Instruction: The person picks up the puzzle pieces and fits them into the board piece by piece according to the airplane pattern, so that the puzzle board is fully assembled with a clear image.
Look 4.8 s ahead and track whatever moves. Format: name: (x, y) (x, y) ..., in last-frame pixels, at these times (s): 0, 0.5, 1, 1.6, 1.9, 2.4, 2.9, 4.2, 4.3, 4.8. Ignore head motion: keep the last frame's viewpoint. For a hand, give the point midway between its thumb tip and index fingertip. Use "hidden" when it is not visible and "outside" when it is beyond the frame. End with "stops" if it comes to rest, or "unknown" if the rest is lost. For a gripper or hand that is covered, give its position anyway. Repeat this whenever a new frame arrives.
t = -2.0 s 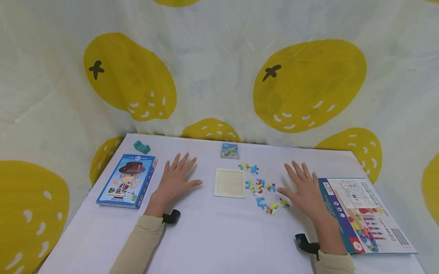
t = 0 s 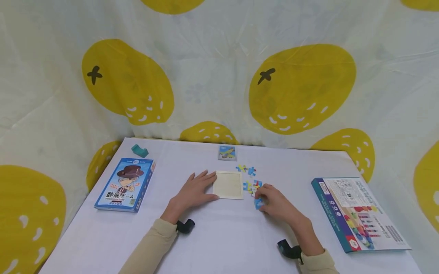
light blue corner puzzle piece: (259, 202) (243, 191) (232, 181) (227, 179) (220, 178) stops
right hand: (262, 206) (249, 189) (239, 178) (233, 176) (228, 174) (228, 174) (241, 171) (257, 175) stops

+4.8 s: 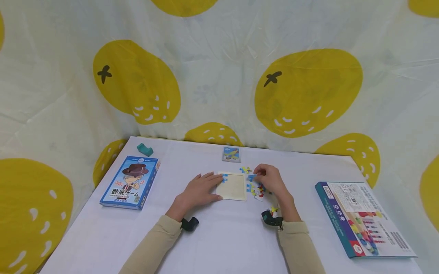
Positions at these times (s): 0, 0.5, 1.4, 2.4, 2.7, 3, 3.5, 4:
sky blue edge puzzle piece: (251, 178) (240, 177) (232, 177) stops
right hand: (260, 177) (248, 176) (239, 176) (239, 178) (239, 178) (239, 178) (241, 178) (251, 173)

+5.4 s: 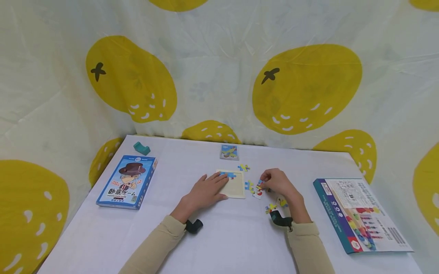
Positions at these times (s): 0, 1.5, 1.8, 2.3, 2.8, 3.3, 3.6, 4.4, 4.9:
blue, red and yellow corner puzzle piece: (261, 183) (238, 177) stops
right hand: (266, 185) (242, 173) (240, 173) (242, 173) (243, 174) (249, 171) (255, 170) (262, 178) (253, 186)

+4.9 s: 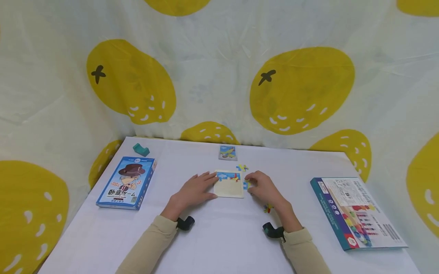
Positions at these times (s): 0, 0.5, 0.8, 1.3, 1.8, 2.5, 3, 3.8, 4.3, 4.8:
blue puzzle piece with yellow edge: (246, 185) (247, 185) (246, 184) (234, 181) (223, 182) stops
right hand: (251, 186) (251, 186) (253, 182) (241, 178) (232, 182) (229, 181) (231, 183) (231, 183) (243, 168) (247, 169)

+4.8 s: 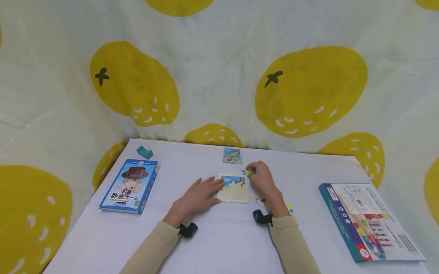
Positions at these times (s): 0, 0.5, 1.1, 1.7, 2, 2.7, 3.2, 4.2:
yellow puzzle piece with blue tabs: (247, 172) (250, 171) (244, 177) (235, 185) stops
right hand: (252, 173) (255, 170) (251, 176) (241, 183) (239, 184) (240, 186) (240, 185) (251, 180)

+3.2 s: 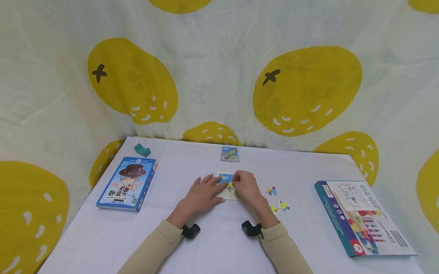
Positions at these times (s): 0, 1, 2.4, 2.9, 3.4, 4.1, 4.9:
blue, yellow and red edge puzzle piece: (272, 191) hidden (271, 191) (264, 190) (249, 186) (238, 185) (238, 185)
right hand: (238, 183) (248, 178) (275, 195) (272, 190) (257, 185) (245, 184) (245, 184)

